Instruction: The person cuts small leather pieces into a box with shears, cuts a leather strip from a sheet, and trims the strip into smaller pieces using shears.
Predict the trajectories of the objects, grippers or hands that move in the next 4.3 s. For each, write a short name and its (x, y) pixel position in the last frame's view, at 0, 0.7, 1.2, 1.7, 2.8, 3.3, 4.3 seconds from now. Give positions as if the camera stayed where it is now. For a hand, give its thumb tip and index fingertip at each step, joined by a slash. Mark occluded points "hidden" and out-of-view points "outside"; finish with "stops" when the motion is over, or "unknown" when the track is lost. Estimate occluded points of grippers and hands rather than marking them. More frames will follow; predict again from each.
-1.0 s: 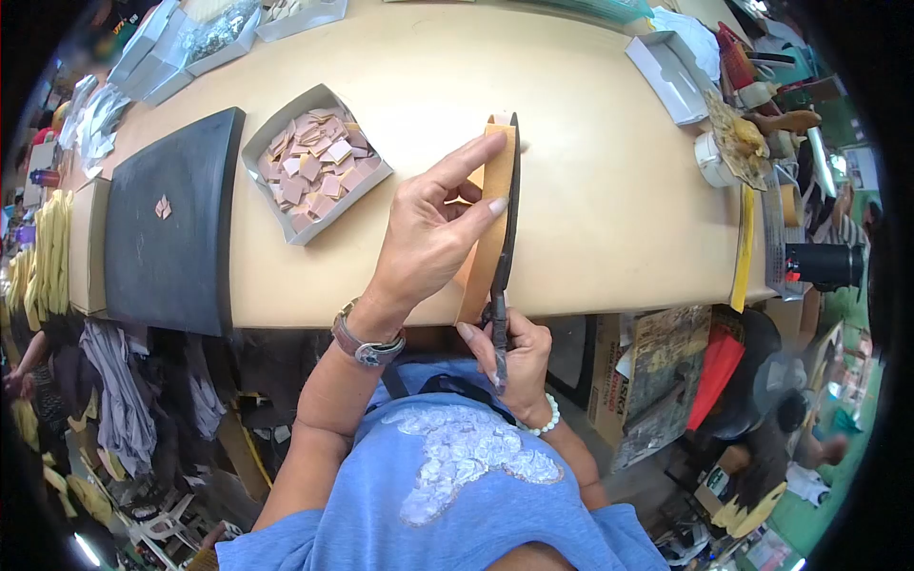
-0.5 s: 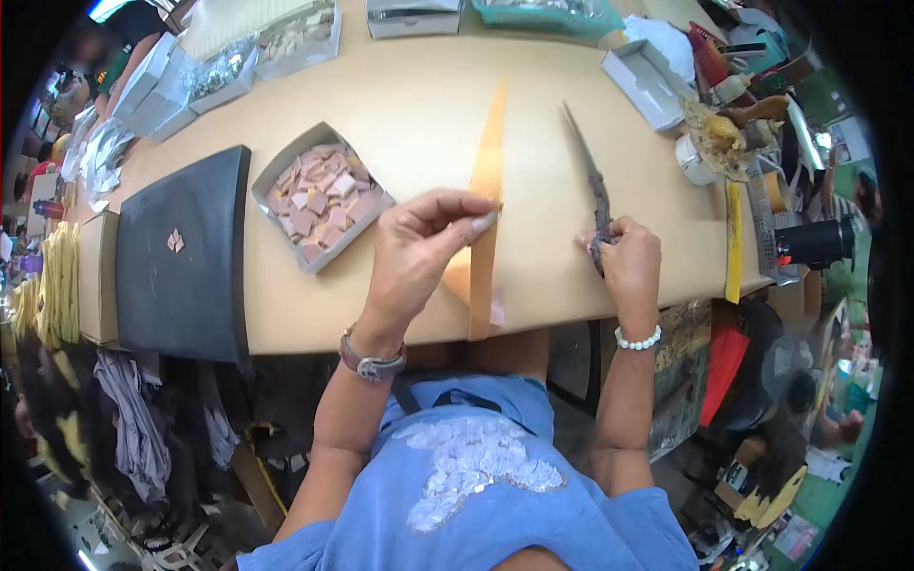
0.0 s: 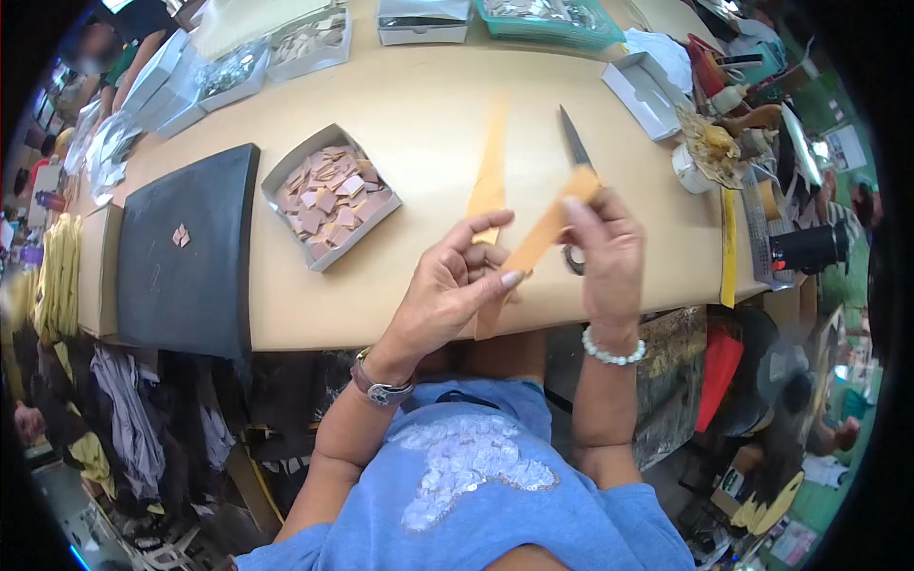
narrow orange and pink leather strip: (534, 243) (502, 305) (398, 318) (395, 319) (394, 317) (403, 330) (467, 337)
left hand: (515, 273)/(507, 218) (388, 318)/(384, 280) (376, 321)/(368, 278) (371, 312)/(367, 278) (376, 312)/(368, 278) (324, 315)/(308, 273) (452, 349)/(464, 343)
right hand: (569, 202)/(565, 210) (669, 233)/(656, 237) (413, 316)/(411, 313) (410, 316)/(408, 313) (404, 316)/(404, 310) (485, 361)/(497, 349) (495, 329)/(494, 291)

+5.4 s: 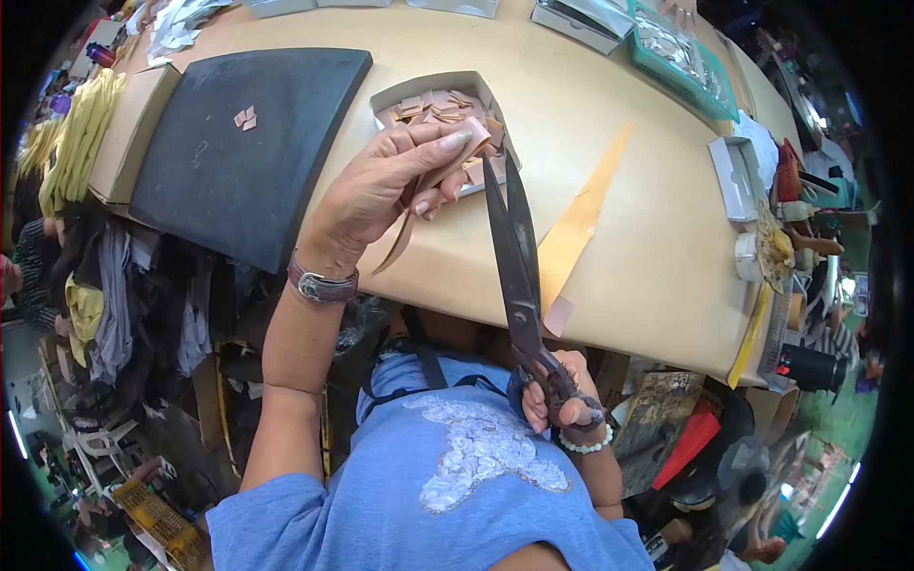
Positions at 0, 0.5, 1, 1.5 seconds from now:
large dark metal shears: (524, 311) (506, 299) (496, 276) (478, 256)
narrow orange and pink leather strip: (446, 164) (474, 161) (458, 139) (441, 141)
left hand: (453, 134)/(481, 142) (464, 154)/(482, 166) (451, 135)/(458, 156) (431, 139)/(434, 159)
right hand: (573, 420)/(543, 400) (512, 388)/(521, 385) (469, 380)/(501, 358) (453, 354)/(495, 341)

